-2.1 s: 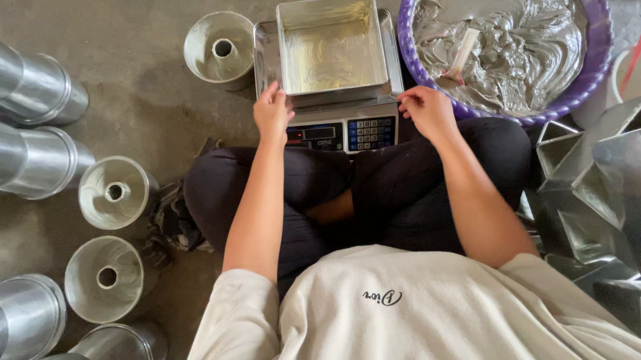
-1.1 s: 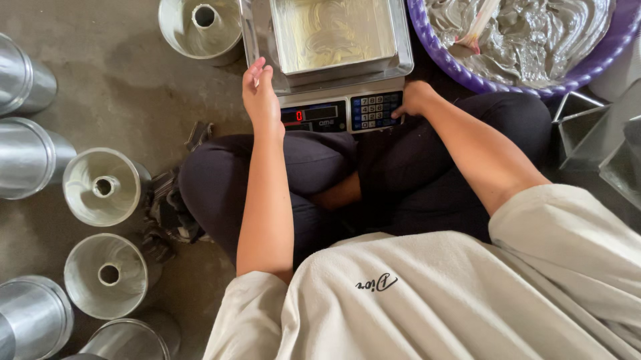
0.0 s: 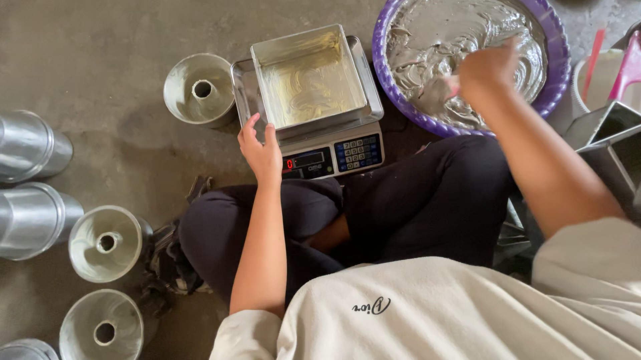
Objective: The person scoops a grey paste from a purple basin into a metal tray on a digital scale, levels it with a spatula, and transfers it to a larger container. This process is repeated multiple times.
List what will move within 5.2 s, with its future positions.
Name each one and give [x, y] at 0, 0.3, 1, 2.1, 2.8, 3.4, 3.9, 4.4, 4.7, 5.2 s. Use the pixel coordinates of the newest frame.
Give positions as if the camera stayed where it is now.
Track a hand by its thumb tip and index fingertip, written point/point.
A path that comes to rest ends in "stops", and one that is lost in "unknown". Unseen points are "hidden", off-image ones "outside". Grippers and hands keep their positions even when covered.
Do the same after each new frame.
white-handled spatula: [451, 87] [456, 72] [445, 99] [312, 66] [463, 93] [459, 57] [458, 71] [451, 75] [462, 81] [443, 60]
left hand: [271, 126]/[257, 115] [276, 127]/[264, 115] [281, 121]/[271, 109] [268, 113]/[259, 104] [290, 110]/[283, 97] [311, 107]/[304, 93] [310, 111]/[304, 99] [299, 120]/[294, 108] [295, 115]/[288, 103] [297, 115]/[288, 101]
right hand: [473, 85]/[483, 87] [475, 85]/[467, 85] [450, 104]/[451, 102] [333, 74]/[323, 65] [470, 91]/[462, 88] [478, 62]/[456, 50] [482, 79]/[461, 72] [468, 79]/[457, 77] [476, 86]/[465, 82] [444, 67]/[441, 64]

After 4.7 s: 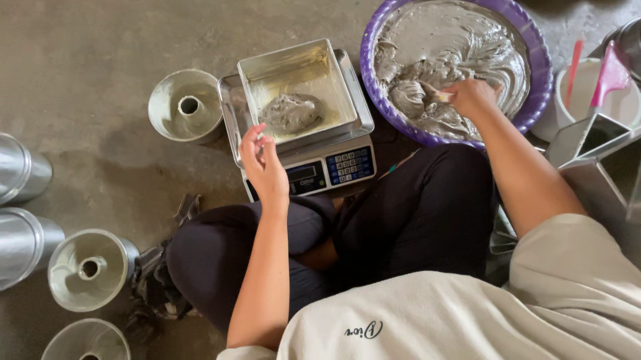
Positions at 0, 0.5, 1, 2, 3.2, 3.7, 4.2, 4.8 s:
white-handled spatula: [439, 95] [420, 74] [426, 69] [427, 101] [431, 98] [422, 72] [425, 32] [342, 51]
left hand: [268, 136]/[260, 123] [268, 136]/[259, 123] [269, 141]/[261, 126] [262, 146]/[256, 133] [260, 152]/[258, 141] [265, 152]/[262, 143] [258, 151]/[255, 141] [253, 151]/[248, 142]
right hand: [454, 99]/[443, 95] [423, 80]/[420, 77] [453, 71]/[442, 63] [437, 104]/[438, 102] [450, 104]/[444, 104] [428, 83]/[422, 83] [431, 44]/[432, 29] [362, 79]/[360, 74]

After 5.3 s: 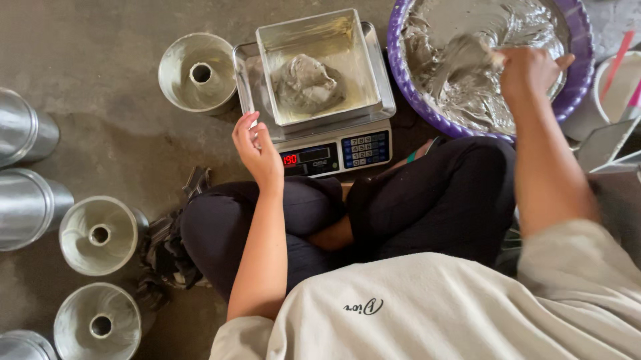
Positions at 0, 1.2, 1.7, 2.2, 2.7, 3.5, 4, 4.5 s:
white-handled spatula: [489, 56] [465, 16] [333, 62] [451, 78] [434, 101] [358, 35] [385, 9] [474, 67]
left hand: [261, 127]/[256, 115] [269, 125]/[266, 115] [305, 109]/[301, 97] [327, 108]/[325, 95] [376, 108]/[379, 97] [295, 103]/[292, 91] [289, 104]/[287, 92] [330, 104]/[329, 93]
right hand: [505, 68]/[494, 66] [464, 25]/[465, 13] [351, 81]/[349, 66] [466, 73]/[461, 73] [446, 108]/[438, 102] [381, 68]/[380, 45] [391, 33]/[390, 21] [486, 82]/[491, 85]

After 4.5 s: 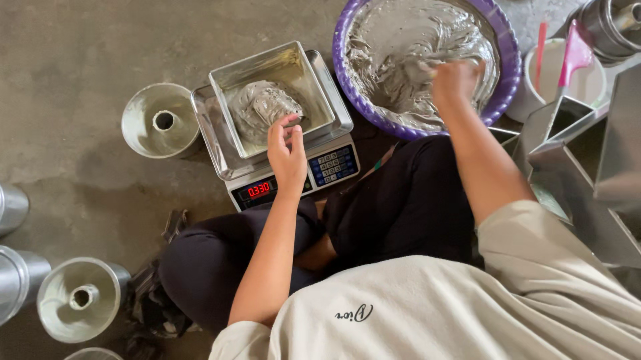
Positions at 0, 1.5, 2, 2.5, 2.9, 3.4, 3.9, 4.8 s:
white-handled spatula: [429, 70] [307, 82] [293, 49] [291, 62] [297, 79] [279, 90] [282, 111] [316, 86]
left hand: [298, 128]/[295, 118] [253, 131]/[249, 122] [221, 139]/[215, 129] [214, 139]/[208, 130] [214, 148]/[209, 139] [216, 152]/[212, 142] [219, 151]/[214, 142] [225, 152]/[221, 143]
right hand: [442, 82]/[448, 84] [327, 97]/[321, 86] [301, 62]/[291, 57] [309, 77]/[302, 64] [313, 84]/[312, 77] [295, 94]/[294, 93] [291, 114]/[284, 110] [330, 82]/[326, 80]

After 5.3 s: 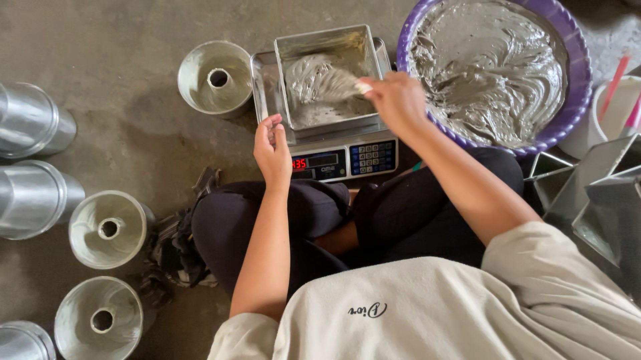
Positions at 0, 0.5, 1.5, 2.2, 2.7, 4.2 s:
white-handled spatula: [355, 87] [359, 95] [332, 103] [324, 61] [314, 60] [347, 105]
left hand: [279, 126]/[278, 116] [285, 124]/[284, 114] [288, 122]/[286, 113] [294, 122]/[292, 112] [292, 125]/[291, 115] [290, 128]/[289, 118]
right hand: [372, 95]/[368, 87] [378, 103]/[375, 97] [345, 108]/[336, 100] [340, 69]/[339, 66] [324, 64]/[323, 57] [360, 106]/[352, 101]

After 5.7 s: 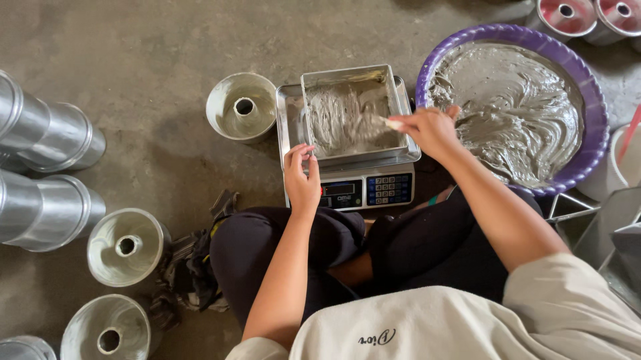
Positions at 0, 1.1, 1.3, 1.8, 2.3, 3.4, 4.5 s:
white-handled spatula: [385, 122] [390, 121] [402, 130] [388, 104] [401, 139] [399, 78] [377, 56]
square metal baking pan: [353, 114] [353, 114] [353, 114] [353, 114] [353, 114] [353, 114] [350, 91]
left hand: [313, 158]/[313, 149] [313, 157]/[313, 148] [314, 157]/[313, 148] [313, 159]/[314, 149] [314, 159]/[314, 149] [304, 162]/[304, 152] [309, 118]/[301, 115]
right hand: [397, 129]/[390, 120] [403, 122]/[402, 120] [410, 136]/[407, 124] [398, 106]/[398, 105] [411, 133]/[421, 140] [418, 96]/[418, 79] [390, 73]/[393, 57]

